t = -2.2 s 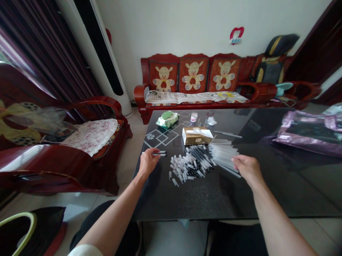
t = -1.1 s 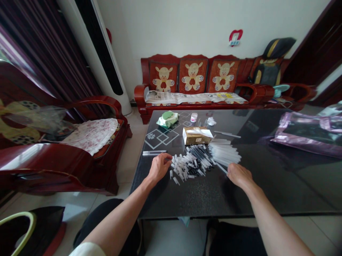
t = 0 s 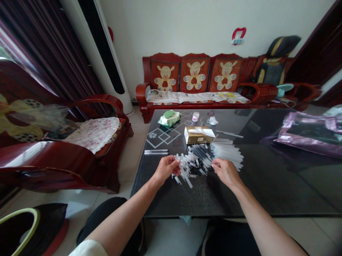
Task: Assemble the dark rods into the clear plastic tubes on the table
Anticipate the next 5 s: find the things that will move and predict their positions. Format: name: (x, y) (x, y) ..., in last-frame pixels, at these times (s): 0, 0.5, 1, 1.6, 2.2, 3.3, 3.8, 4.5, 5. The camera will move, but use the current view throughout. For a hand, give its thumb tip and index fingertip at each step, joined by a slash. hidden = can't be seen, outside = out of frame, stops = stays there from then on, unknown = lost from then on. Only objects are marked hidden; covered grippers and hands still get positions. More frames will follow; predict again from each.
clear plastic pen tube: (184, 177) (183, 172) (183, 172) (184, 173) (167, 153) (183, 164) (183, 165) (176, 160) (176, 160)
dark ink refill rod: hidden hidden hidden (201, 156) (189, 163) (191, 170) hidden hidden hidden
left hand: (182, 160)/(179, 164) (181, 159)/(179, 162) (181, 159)/(181, 162) (182, 159)/(180, 162) (163, 148)/(162, 149) (176, 155)/(175, 157) (175, 155)/(176, 157) (167, 152)/(170, 153) (168, 152)/(170, 154)
right hand: (212, 165)/(211, 167) (206, 163)/(206, 162) (205, 161)/(207, 162) (206, 161)/(206, 162) (200, 168)/(200, 172) (194, 173)/(191, 168) (194, 170)/(189, 166) (182, 179)/(181, 179) (178, 182)/(177, 183)

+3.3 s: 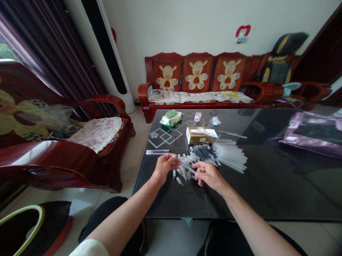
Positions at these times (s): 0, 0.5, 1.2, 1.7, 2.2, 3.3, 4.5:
clear plastic pen tube: (184, 165) (185, 165) (177, 161) (177, 161) (179, 160) (182, 163) (183, 163)
small dark pen tip: hidden hidden hidden hidden (211, 166) (195, 170) (192, 170)
left hand: (178, 155)/(177, 158) (177, 155)/(177, 158) (169, 152)/(171, 154) (169, 152)/(172, 154) (169, 153)/(172, 154) (173, 153)/(174, 156) (174, 153)/(175, 156)
right hand: (196, 174)/(193, 169) (195, 171)/(191, 166) (184, 180)/(182, 180) (179, 183)/(179, 183) (212, 166)/(211, 168) (197, 171)/(198, 171) (193, 170)/(195, 168)

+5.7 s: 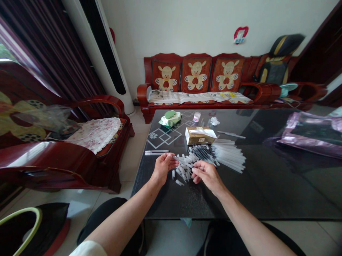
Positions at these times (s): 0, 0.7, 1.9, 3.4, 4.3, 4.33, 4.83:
clear plastic pen tube: (182, 163) (183, 162) (183, 162) (189, 159) (186, 165) stops
translucent pen cap: (174, 174) (174, 174) (174, 174) (174, 172) (171, 157) (171, 157) (173, 159)
left hand: (173, 154)/(174, 156) (173, 154)/(174, 156) (173, 154)/(174, 156) (174, 175)/(176, 170) (170, 153)/(169, 153) (170, 153)/(169, 153) (172, 155)/(171, 155)

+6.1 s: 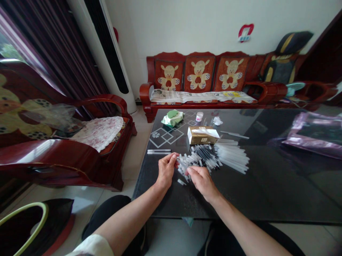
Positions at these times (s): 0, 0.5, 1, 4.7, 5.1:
clear plastic pen tube: (183, 166) (183, 166) (182, 166) (156, 156) (156, 156)

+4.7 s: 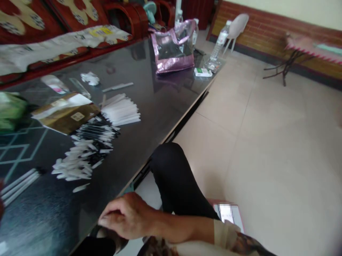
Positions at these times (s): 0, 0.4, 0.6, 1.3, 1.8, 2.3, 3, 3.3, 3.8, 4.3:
clear plastic pen tube: hidden hidden hidden (121, 123) (121, 125) (63, 168) (36, 178) stops
right hand: (100, 224)/(99, 225) (78, 163)/(83, 169) (73, 125)/(84, 132) (126, 123)/(128, 123) (129, 124)/(131, 125) (75, 166)/(81, 167) (89, 141)/(92, 143) (91, 148)/(88, 145) (89, 142)/(87, 139) (96, 141)/(96, 142)

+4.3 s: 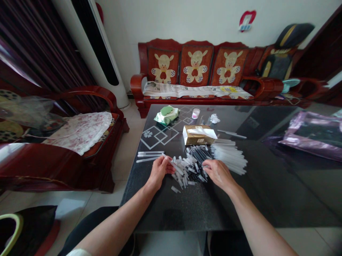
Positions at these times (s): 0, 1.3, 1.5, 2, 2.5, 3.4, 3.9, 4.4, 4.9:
clear plastic pen tube: (174, 166) (175, 165) (174, 165) (164, 156) (167, 158) (179, 166) (181, 168) (172, 159) (175, 163)
dark ink refill rod: hidden (203, 159) (203, 160) (190, 169) (189, 171) (191, 174) hidden hidden hidden
left hand: (171, 157)/(171, 160) (171, 157)/(172, 161) (171, 157)/(172, 161) (159, 150)/(160, 152) (160, 150)/(161, 152) (175, 159)/(176, 162) (178, 163)/(177, 163) (167, 158)/(168, 157) (170, 159)/(171, 159)
right hand: (206, 168)/(203, 168) (208, 167)/(208, 169) (210, 166)/(208, 169) (202, 178)/(203, 179) (201, 180)/(201, 182) (196, 176)/(196, 177) (195, 170)/(191, 169) (207, 167)/(206, 168) (202, 168)/(201, 168)

